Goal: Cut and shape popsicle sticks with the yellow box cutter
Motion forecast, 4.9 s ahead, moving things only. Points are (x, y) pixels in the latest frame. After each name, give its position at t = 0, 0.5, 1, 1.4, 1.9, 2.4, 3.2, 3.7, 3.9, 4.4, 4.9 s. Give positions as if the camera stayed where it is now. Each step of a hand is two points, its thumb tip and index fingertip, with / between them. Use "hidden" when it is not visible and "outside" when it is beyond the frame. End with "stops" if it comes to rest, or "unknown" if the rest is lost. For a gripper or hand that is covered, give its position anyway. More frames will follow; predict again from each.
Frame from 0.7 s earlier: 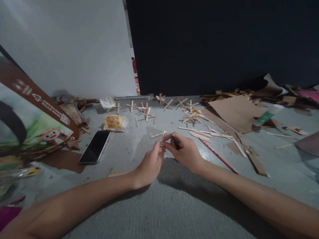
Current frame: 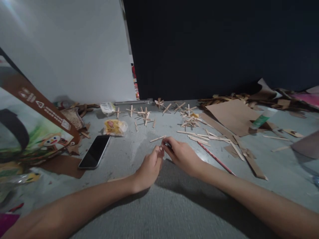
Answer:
yellow box cutter: (170, 147) (170, 149) (172, 146) (176, 153) (171, 149) (173, 147) (182, 135) (181, 145) (178, 149) (167, 146) (165, 149)
wooden popsicle stick: (161, 146) (162, 142) (159, 141) (157, 147) (158, 157) (155, 145) (161, 143) (159, 144) (155, 144) stops
left hand: (163, 153)/(161, 159) (164, 152)/(162, 158) (165, 153)/(166, 154) (164, 150)/(165, 152) (162, 142)/(163, 148) (160, 143)/(156, 147) (160, 143)/(154, 146) (159, 142)/(155, 144) (164, 146)/(162, 147) (164, 149)/(157, 147) (164, 151)/(160, 148)
right hand: (163, 146)/(161, 146) (162, 147)/(161, 148) (161, 144)/(164, 149) (157, 145)/(164, 153) (156, 151)/(160, 157) (163, 149)/(169, 155) (173, 134)/(178, 139) (164, 142)/(171, 149) (163, 143)/(168, 150) (166, 149)/(166, 153) (167, 154)/(165, 159)

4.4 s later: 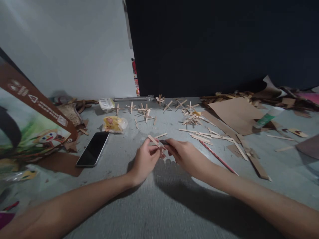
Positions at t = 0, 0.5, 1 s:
right hand: (167, 148)/(167, 152) (168, 153)/(166, 157) (173, 158)/(165, 154)

